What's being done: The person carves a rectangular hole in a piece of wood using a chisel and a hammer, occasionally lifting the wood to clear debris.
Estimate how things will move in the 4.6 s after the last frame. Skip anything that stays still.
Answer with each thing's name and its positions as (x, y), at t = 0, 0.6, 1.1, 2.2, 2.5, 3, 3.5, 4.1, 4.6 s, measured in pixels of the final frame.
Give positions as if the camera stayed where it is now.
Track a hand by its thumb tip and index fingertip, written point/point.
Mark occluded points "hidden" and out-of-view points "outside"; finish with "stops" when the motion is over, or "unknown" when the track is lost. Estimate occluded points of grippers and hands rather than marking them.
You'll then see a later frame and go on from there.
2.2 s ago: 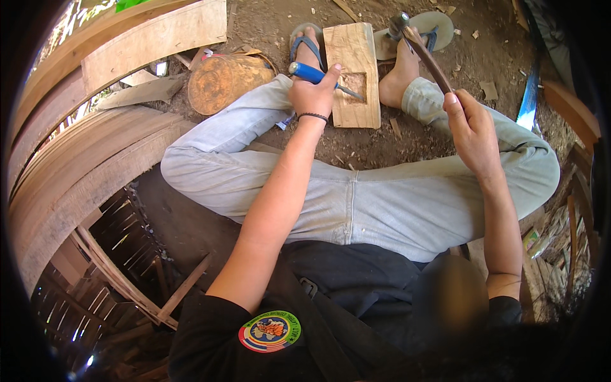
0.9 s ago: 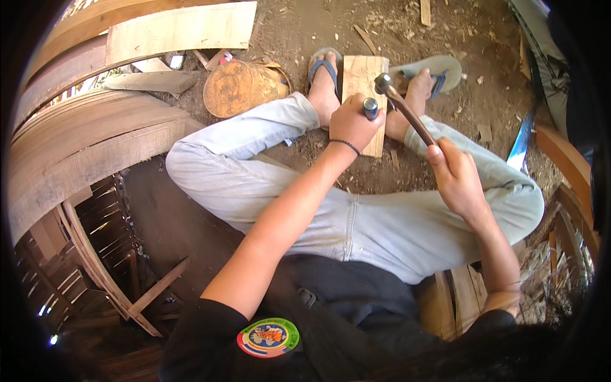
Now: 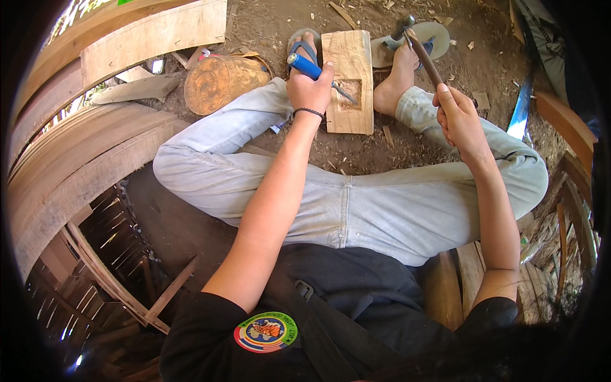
blue-handled chisel: (323, 78) (332, 80) (358, 87) (313, 87) (313, 79) (326, 78) (327, 83) (323, 80) (361, 97)
hammer with a dark wooden handle: (431, 71) (391, 102) (426, 82) (431, 65) (407, 74) (424, 66) (420, 66) (417, 66) (423, 95)
left hand: (327, 70)/(308, 54) (353, 81)/(336, 74) (369, 88)/(351, 83) (310, 74)/(306, 83) (318, 66)/(310, 72) (335, 78)/(313, 47) (340, 87)/(337, 83) (337, 82)/(332, 81) (364, 97)/(357, 91)
right hand: (441, 84)/(436, 106) (433, 119)/(436, 133) (443, 142)/(438, 143) (441, 86)/(440, 103) (421, 93)/(424, 110) (433, 86)/(432, 104) (431, 88)/(433, 107) (430, 90)/(433, 105) (445, 135)/(440, 141)

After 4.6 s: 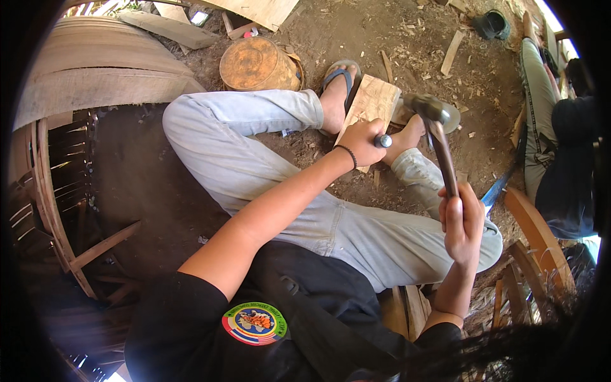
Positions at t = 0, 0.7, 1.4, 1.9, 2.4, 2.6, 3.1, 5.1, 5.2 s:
blue-handled chisel: (380, 141) (366, 116) (358, 109) (373, 111) (387, 106) (388, 108) (397, 109) (381, 111) (381, 111)
hammer with a dark wooden handle: (445, 162) (427, 168) (452, 152) (450, 150) (442, 145) (480, 85) (460, 100) (457, 132) (451, 130)
left hand: (383, 143)/(379, 135) (376, 129)/(371, 124) (368, 107)/(358, 93) (381, 116)/(371, 100) (391, 116)/(380, 101) (393, 119)/(383, 104) (396, 123)/(387, 109) (384, 120)/(372, 104) (385, 121)/(372, 105)
right hand: (451, 193)/(441, 196) (434, 190)/(430, 196) (451, 169)/(439, 179) (449, 169)/(437, 178) (453, 163)/(443, 163) (477, 120)/(469, 110) (472, 120)/(460, 126) (459, 151)/(446, 153) (456, 153)/(444, 155)

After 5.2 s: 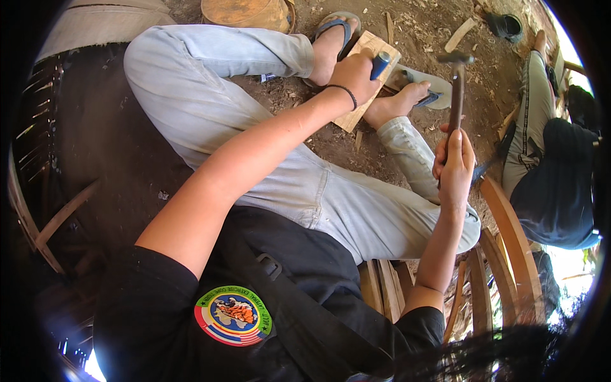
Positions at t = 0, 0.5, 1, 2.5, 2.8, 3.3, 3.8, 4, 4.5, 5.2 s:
blue-handled chisel: (376, 70) (374, 81) (327, 61) (361, 69) (368, 75) (383, 88) (377, 85) (371, 79) (333, 58) (378, 66)
hammer with a dark wooden handle: (455, 107) (440, 96) (461, 122) (446, 121) (434, 119) (472, 133) (449, 119) (474, 120) (472, 125) (465, 74)
left hand: (379, 81)/(367, 61) (379, 88)/(367, 69) (342, 50)/(328, 47) (374, 74)/(354, 60) (380, 85)/(363, 67) (390, 96)/(379, 79) (383, 95)/(373, 79) (376, 88)/(360, 75) (339, 53)/(331, 41) (399, 57)/(399, 50)
right hand: (457, 131)/(442, 129) (441, 132)/(436, 131) (459, 140)/(444, 142) (445, 142)/(433, 145) (433, 150)/(424, 150) (463, 169)/(453, 165) (434, 151)/(436, 150) (461, 140)/(448, 140) (468, 139)/(454, 137) (466, 94)/(454, 93)

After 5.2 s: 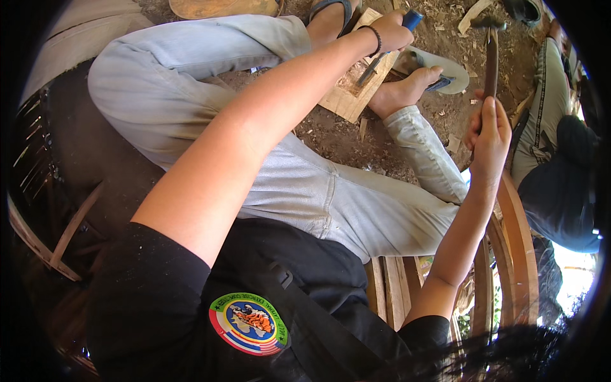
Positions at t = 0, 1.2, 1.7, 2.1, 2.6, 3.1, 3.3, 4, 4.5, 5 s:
blue-handled chisel: (387, 48) (386, 46) (402, 29) (413, 36) (403, 35) (342, 40) (338, 21) (321, 13) outside outside
hammer with a dark wooden handle: (491, 74) (442, 19) (445, 21) outside (428, 24) (437, 94) (442, 98) (472, 103) (449, 101) (449, 101)
wood block with a rectangular hole: (360, 69) (360, 69) (360, 69) (360, 69) (360, 69) (360, 69) (360, 69) (360, 69) (356, 68) (374, 73)
left hand: (412, 39)/(411, 31) (405, 29)/(397, 23) (408, 37)/(400, 25) (410, 43)/(406, 32) (402, 46)/(401, 39) (364, 40)/(360, 30) (351, 32)/(348, 21) outside outside outside
right hand: (490, 99)/(475, 93) (473, 51)/(465, 55) (484, 46)/(478, 56) (484, 30)/(481, 37) (461, 49)/(458, 56) (445, 109)/(431, 112) (434, 111)/(428, 113) (451, 104)/(460, 103) (375, 32)/(394, 29) (410, 109)/(437, 51)

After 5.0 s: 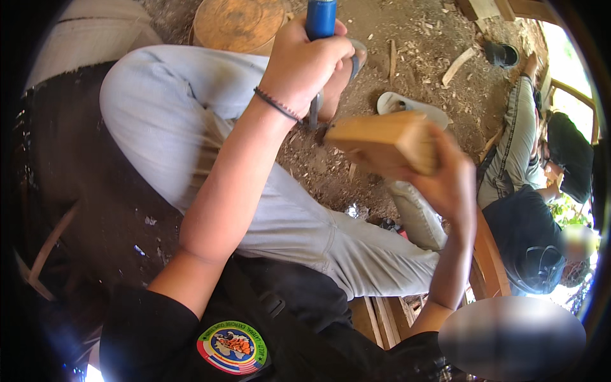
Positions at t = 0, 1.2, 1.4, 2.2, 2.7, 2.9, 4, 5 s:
blue-handled chisel: (318, 43) (315, 43) (324, 53) (361, 108) (383, 102) (370, 104) (377, 115) (376, 117)
hammer with a dark wooden handle: (429, 152) (429, 152) (429, 152) (427, 149) (428, 151) (423, 143) (435, 141) (432, 169)
wood block with a rectangular hole: (382, 143) (438, 112) (384, 140) (355, 136) stops
left hand: (350, 44)/(345, 34) (334, 45)/(332, 40) (345, 57)/(343, 53) (389, 81)/(380, 85) (389, 112)/(389, 90) (372, 118)/(369, 104) (378, 126)/(378, 106) (380, 127)/(384, 115)
right hand: (404, 169)/(429, 121) (489, 111)/(489, 102) (421, 111)/(418, 102) (410, 144)/(417, 157) (411, 147)/(417, 155) (418, 140)/(413, 146) (440, 130)/(437, 129) (434, 183)/(425, 174)

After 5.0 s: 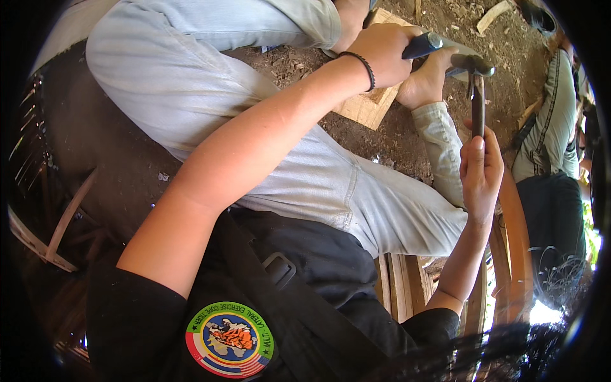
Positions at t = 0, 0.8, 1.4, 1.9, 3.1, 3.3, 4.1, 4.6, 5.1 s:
blue-handled chisel: (411, 50) (431, 72) (375, 27) (384, 38) (394, 45) (396, 45) (398, 55) (384, 64) (404, 59)
hammer with a dark wooden handle: (478, 119) (543, 225) (486, 139) (467, 122) (465, 121) (464, 119) (457, 116) stops
left hand: (416, 61)/(420, 49) (421, 79)/(430, 61) (386, 29)/(368, 15) (398, 37)/(378, 24) (412, 43)/(404, 34) (413, 54)/(408, 31) (409, 63)/(390, 45) (408, 45)/(394, 24) (421, 70)/(422, 43)
right hand: (480, 138)/(469, 126) (495, 196)/(489, 181) (484, 146)/(473, 139) (464, 133)/(458, 128) (461, 133)/(461, 126) (460, 133)/(460, 125) (455, 131)/(454, 125) stops

